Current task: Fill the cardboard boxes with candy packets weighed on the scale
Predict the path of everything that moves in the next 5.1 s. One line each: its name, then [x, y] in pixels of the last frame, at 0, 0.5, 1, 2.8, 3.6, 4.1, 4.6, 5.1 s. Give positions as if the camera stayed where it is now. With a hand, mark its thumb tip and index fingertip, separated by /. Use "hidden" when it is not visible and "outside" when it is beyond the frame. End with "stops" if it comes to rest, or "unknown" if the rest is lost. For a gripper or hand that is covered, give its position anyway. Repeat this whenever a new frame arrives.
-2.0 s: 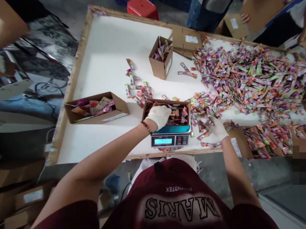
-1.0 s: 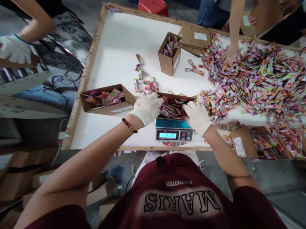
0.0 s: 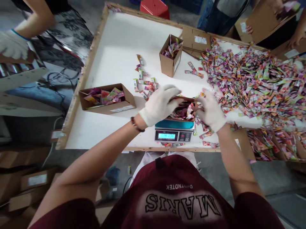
open cardboard box of candy: [179, 109] [179, 109] [179, 109] [104, 103] stops
open cardboard box of candy: [252, 146] [252, 146] [252, 146] [183, 108] [182, 105] stops
small bunch of red candy packets: [199, 102] [206, 104] [200, 110] hidden hidden hidden hidden hidden
left hand: [181, 99]/[181, 96] [154, 111]/[154, 110] [155, 104]/[152, 106] [112, 111]/[107, 114] [143, 118]/[141, 116] [175, 101]/[175, 102] [219, 90]/[225, 73] [128, 115]/[129, 112]
right hand: [195, 107]/[196, 101] [206, 104]/[205, 106] [196, 112]/[195, 105] [188, 118]/[184, 118] [199, 124]/[201, 120] [212, 125]/[213, 117] [176, 108]/[175, 106] [211, 99]/[209, 94]

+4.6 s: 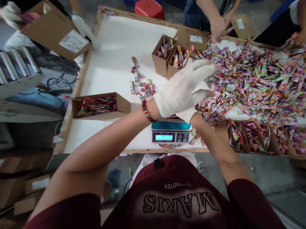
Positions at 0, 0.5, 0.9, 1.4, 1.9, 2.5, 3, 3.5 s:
open cardboard box of candy: [171, 116] [171, 116] [171, 116] [171, 116] [171, 116] [138, 120] [111, 104] [83, 87]
open cardboard box of candy: [164, 55] [164, 55] [164, 55] [164, 55] [164, 55] [164, 55] [158, 53] [189, 85]
open cardboard box of candy: [179, 62] [179, 62] [179, 62] [179, 62] [179, 62] [172, 56] [175, 61] [203, 79]
left hand: [208, 91]/[214, 74] [121, 119]/[122, 116] [142, 113]/[143, 110] [162, 106]/[163, 103] [145, 107]/[147, 105] [132, 135]/[143, 134] unknown
right hand: [171, 110]/[169, 108] [205, 100]/[202, 95] [178, 102]/[176, 101] [192, 100]/[189, 100] [204, 95]/[201, 91] [165, 72]/[163, 70] [163, 58]/[168, 57] [203, 85]/[204, 83]

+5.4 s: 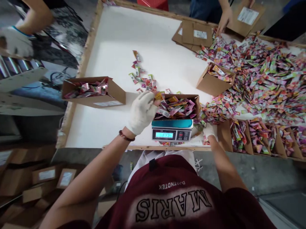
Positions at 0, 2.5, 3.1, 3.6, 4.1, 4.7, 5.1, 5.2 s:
pink candy packets: hidden hidden [210, 109] [189, 97] [229, 109] [226, 100] [215, 109] [205, 108]
left hand: [159, 104]/[160, 97] [170, 122]/[173, 120] [139, 123]/[141, 120] [160, 107]/[160, 96] [141, 110]/[142, 107] [142, 112]/[145, 109] [149, 108]/[153, 106] [153, 105]/[157, 104]

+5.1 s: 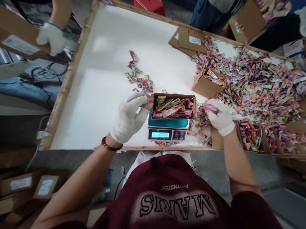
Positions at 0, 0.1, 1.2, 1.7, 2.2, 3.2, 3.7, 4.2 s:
open cardboard box of candy: [174, 107] [174, 107] [165, 105] [96, 101] [93, 101] stops
open cardboard box of candy: [222, 136] [222, 136] [227, 130] [171, 97] [165, 103] stops
open cardboard box of candy: [251, 137] [251, 137] [251, 137] [251, 137] [251, 137] [251, 137] [251, 137] [220, 134]
pink candy packets: [210, 108] [202, 107] hidden hidden hidden hidden hidden hidden
left hand: [150, 105]/[153, 104] [154, 102]/[157, 101] [167, 118]/[169, 121] [104, 112]/[105, 112] [113, 112]/[114, 107] [140, 93]/[137, 86] [150, 98]/[148, 95] [128, 106]/[131, 103]
right hand: [207, 110]/[202, 108] [198, 109]/[192, 106] [221, 133]/[225, 128] [175, 112]/[177, 107] [192, 109]/[195, 105] [196, 120]/[194, 115] [166, 110]/[165, 111] [221, 128]/[226, 125]

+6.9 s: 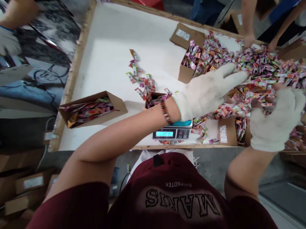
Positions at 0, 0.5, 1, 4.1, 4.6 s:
open cardboard box of candy: [93, 109] [93, 109] [94, 93] hidden hidden
open cardboard box of candy: [234, 132] [234, 132] [234, 132] [171, 106] [171, 102]
left hand: [234, 86]/[224, 87] [111, 120]/[104, 115] [121, 99]/[118, 99] [151, 92]/[154, 85] [123, 106]/[127, 102]
right hand: [255, 107]/[267, 83] [194, 113]/[196, 105] [200, 122]/[201, 118] [198, 105]/[198, 100] unknown

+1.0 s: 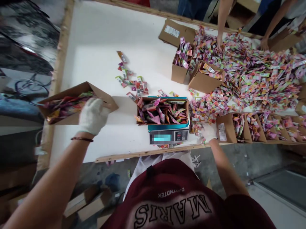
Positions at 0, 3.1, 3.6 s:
open cardboard box of candy: [231, 128] [165, 110] [165, 107]
left hand: [110, 107]/[107, 108] [141, 98]/[145, 90] [111, 116]/[117, 110]
right hand: [198, 123]/[198, 119] [194, 108]/[194, 103] unknown

